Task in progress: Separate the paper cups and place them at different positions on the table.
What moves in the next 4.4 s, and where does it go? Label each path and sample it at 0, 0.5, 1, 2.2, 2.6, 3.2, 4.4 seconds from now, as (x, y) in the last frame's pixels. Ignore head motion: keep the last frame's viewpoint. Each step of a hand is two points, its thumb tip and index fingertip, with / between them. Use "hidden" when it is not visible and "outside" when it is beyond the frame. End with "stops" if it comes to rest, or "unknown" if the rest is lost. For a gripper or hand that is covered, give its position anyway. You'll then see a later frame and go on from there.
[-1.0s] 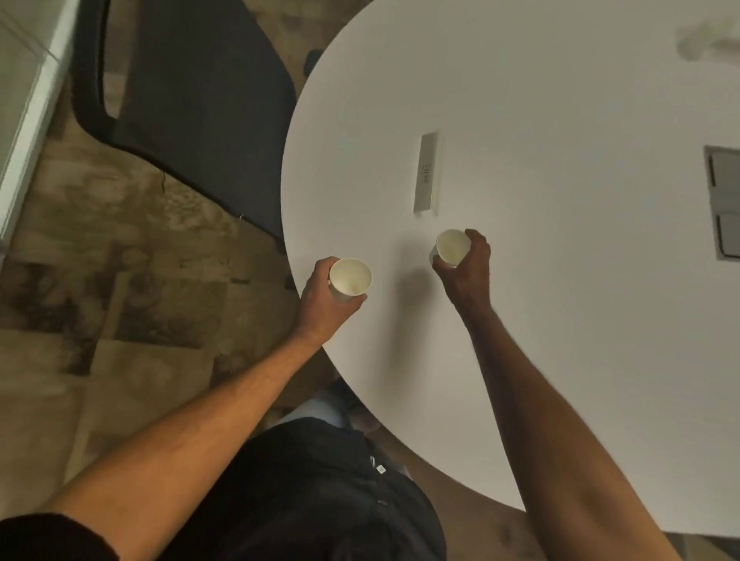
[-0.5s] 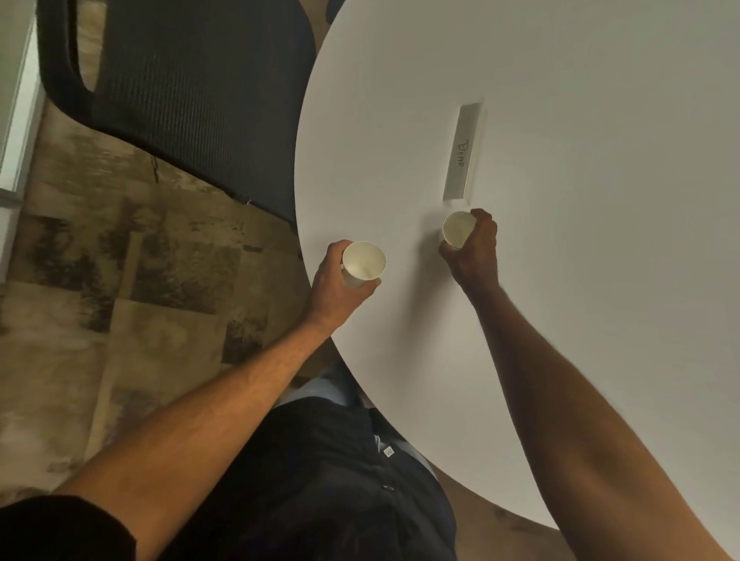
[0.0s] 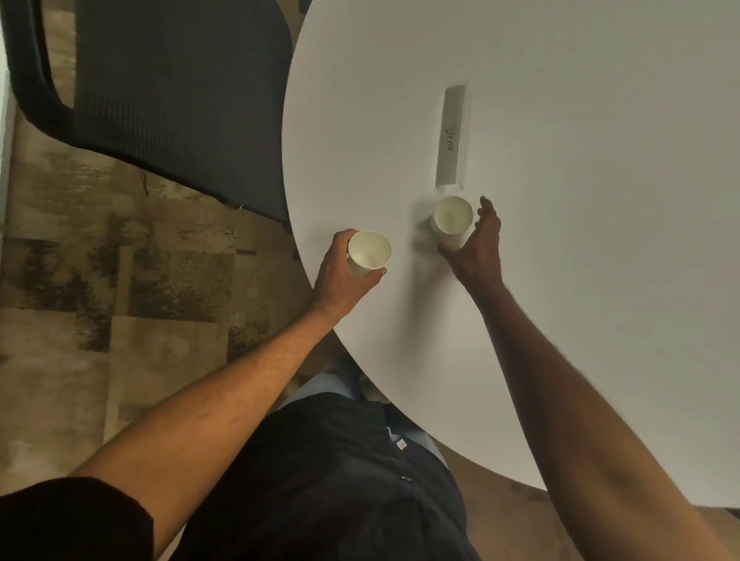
white paper cup: (368, 252) (458, 323) (627, 560) outside outside outside outside
left hand: (386, 273)/(358, 236) (470, 350)/(455, 301) outside/(633, 540) outside outside outside outside
right hand: (439, 244)/(485, 206) (516, 352)/(556, 341) outside/(645, 552) outside outside outside outside

